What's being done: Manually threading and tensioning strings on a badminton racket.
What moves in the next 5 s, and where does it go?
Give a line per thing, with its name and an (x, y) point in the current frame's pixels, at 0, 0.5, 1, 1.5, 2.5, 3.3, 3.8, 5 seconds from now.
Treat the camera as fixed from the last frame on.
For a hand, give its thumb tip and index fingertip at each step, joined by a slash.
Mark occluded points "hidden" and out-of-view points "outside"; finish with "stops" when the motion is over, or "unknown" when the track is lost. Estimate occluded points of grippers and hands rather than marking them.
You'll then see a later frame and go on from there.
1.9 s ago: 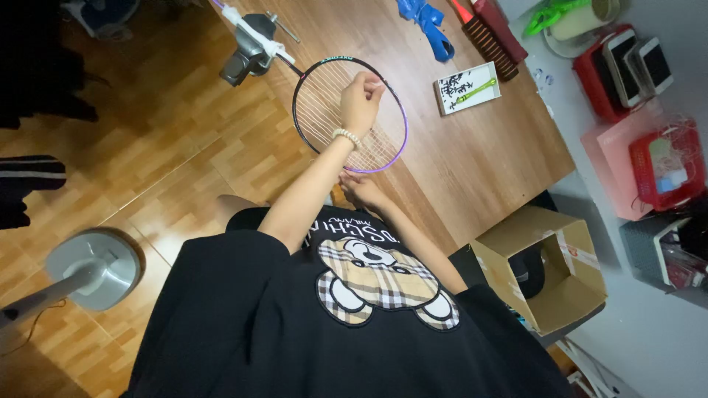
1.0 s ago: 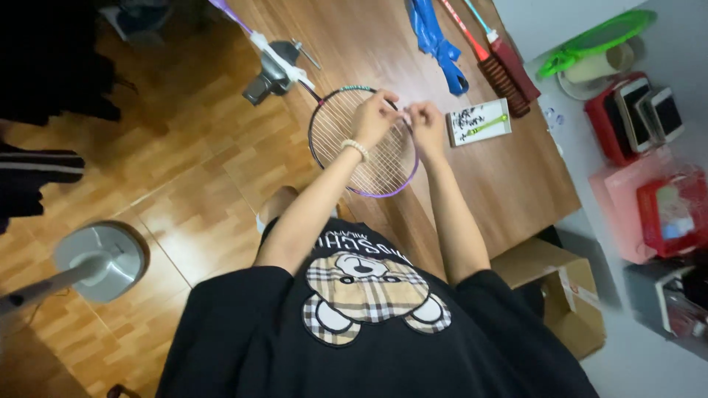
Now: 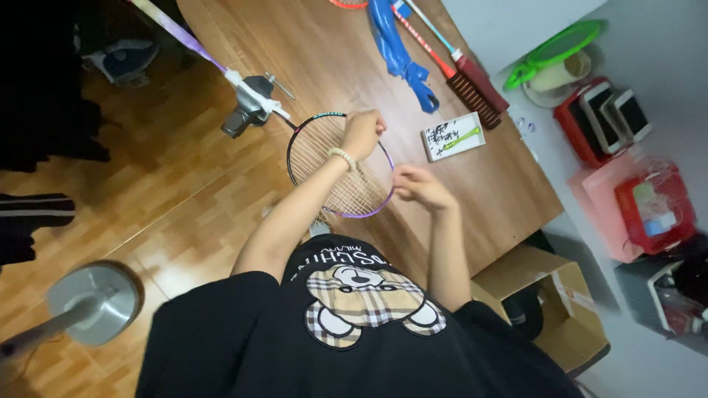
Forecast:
thin white racket string: (389, 155) (365, 130) (399, 85) (461, 51) (419, 19) (387, 127) (350, 88) (408, 101)
left hand: (379, 127)/(382, 128) (355, 123)/(359, 125) (380, 94)/(383, 93) (390, 127)/(393, 119) (386, 122)/(385, 124) (388, 121)/(385, 121) (300, 38)/(291, 30) (388, 112)/(388, 116)
right hand: (395, 182)/(396, 182) (372, 137)/(369, 127) (426, 68)/(418, 74) (487, 18)/(474, 27) outside (384, 132)/(383, 136) (389, 124)/(390, 139) (424, 80)/(425, 90)

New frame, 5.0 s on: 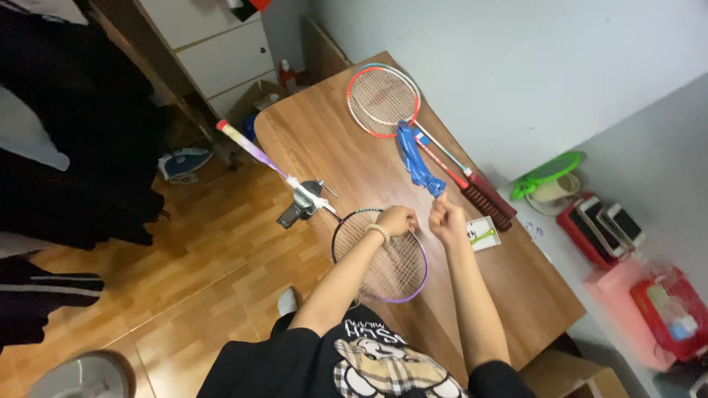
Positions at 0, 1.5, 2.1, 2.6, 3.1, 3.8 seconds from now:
thin white racket string: (429, 212) (366, 273) (364, 265) (430, 205) (385, 170) (388, 185)
left hand: (413, 221)/(413, 224) (322, 309)/(319, 318) (276, 268)/(276, 265) (405, 211)/(408, 215) unknown
right hand: (442, 197)/(444, 204) (412, 213)/(408, 225) (535, 156)/(521, 156) (457, 191)/(450, 191) (422, 182)/(419, 189) (404, 217)/(404, 215)

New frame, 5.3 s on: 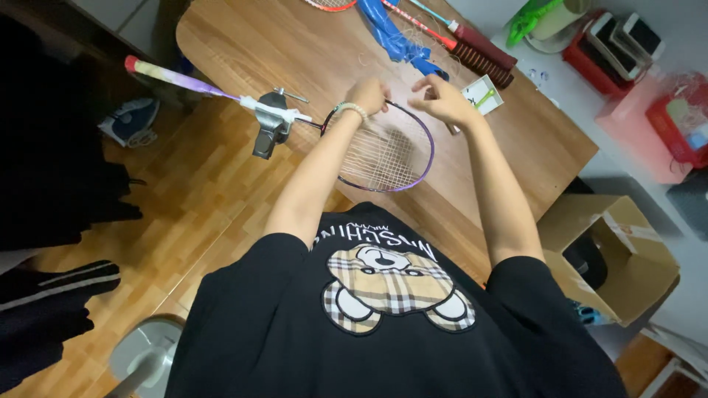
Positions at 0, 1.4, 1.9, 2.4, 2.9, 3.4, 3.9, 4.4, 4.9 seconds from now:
thin white racket string: (393, 94) (380, 128) (381, 128) (380, 128) (379, 129) (379, 131) (375, 126) (383, 138) (357, 187)
left hand: (386, 87)/(385, 94) (373, 112)/(373, 121) (374, 113)/(373, 120) (373, 114)/(372, 121) (372, 112)/(373, 122) (376, 127)/(366, 119) (373, 135)/(372, 134) (387, 141)/(386, 130) (627, 377)/(647, 320)
right hand: (417, 89)/(416, 90) (386, 120)/(386, 123) (387, 125)/(387, 129) (386, 128)/(385, 132) (385, 126)/(384, 130) (382, 126)/(380, 129) (380, 127)/(377, 119) (378, 145)/(377, 142) (359, 191)/(359, 188)

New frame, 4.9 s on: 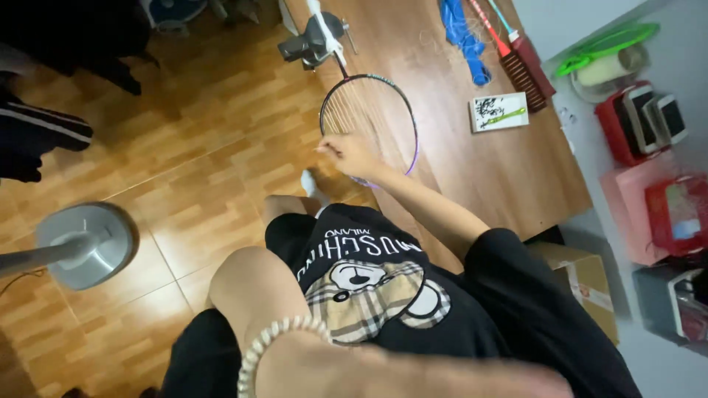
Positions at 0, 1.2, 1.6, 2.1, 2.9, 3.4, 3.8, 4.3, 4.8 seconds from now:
left hand: outside/(476, 355) (311, 179)/(322, 155) (315, 181)/(320, 154) (318, 173)/(321, 152) (314, 171)/(319, 150) (318, 176)/(320, 152) stops
right hand: (320, 151)/(322, 148) (335, 151)/(335, 147) (332, 147)/(333, 145) stops

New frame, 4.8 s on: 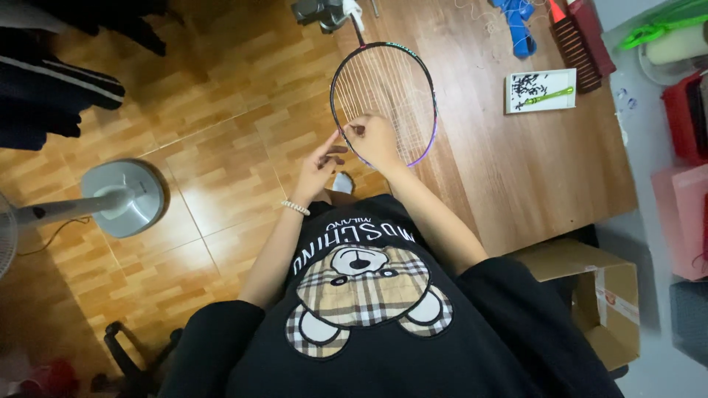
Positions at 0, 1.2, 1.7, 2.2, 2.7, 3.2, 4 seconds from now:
thin white racket string: (342, 130) (269, 172) (358, 149) (374, 155) (364, 149) (380, 156) (361, 167)
left hand: (334, 162)/(336, 132) (156, 191)/(162, 197) (323, 125)/(331, 114) (377, 144)/(379, 151) (293, 185)/(290, 185) (374, 154)/(381, 151) (295, 150)/(298, 144)
right hand: (345, 128)/(350, 128) (383, 137)/(380, 110) (382, 135)/(383, 135) (348, 183)/(345, 186) (387, 130)/(382, 136) (377, 177)/(376, 171) (341, 201)/(339, 206)

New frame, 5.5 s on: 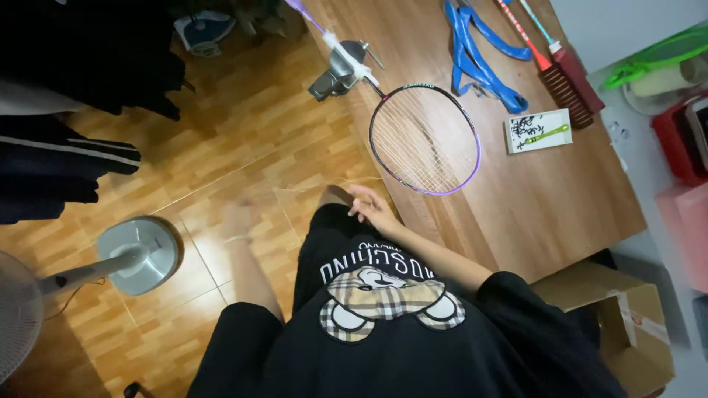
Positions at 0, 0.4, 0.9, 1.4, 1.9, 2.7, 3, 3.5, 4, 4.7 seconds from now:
thin white racket string: (332, 186) (350, 192) (366, 174) (370, 179) (354, 185) (367, 166) (369, 169) (368, 169) (366, 166) (364, 164)
left hand: (251, 202)/(252, 197) (256, 197)/(245, 204) (374, 167)/(376, 173) (378, 169)/(377, 177) (328, 176)/(339, 174) (358, 160)/(359, 157) (362, 160)/(361, 158) (363, 156)/(365, 155) stops
right hand: (356, 202)/(352, 187) (360, 197)/(358, 199) (353, 198)/(346, 199) (355, 190)/(356, 186) (379, 155)/(374, 162) (377, 158)/(363, 159) (375, 160)/(369, 164) (375, 161)/(369, 166) (372, 160)/(366, 167) (369, 166)/(365, 171)

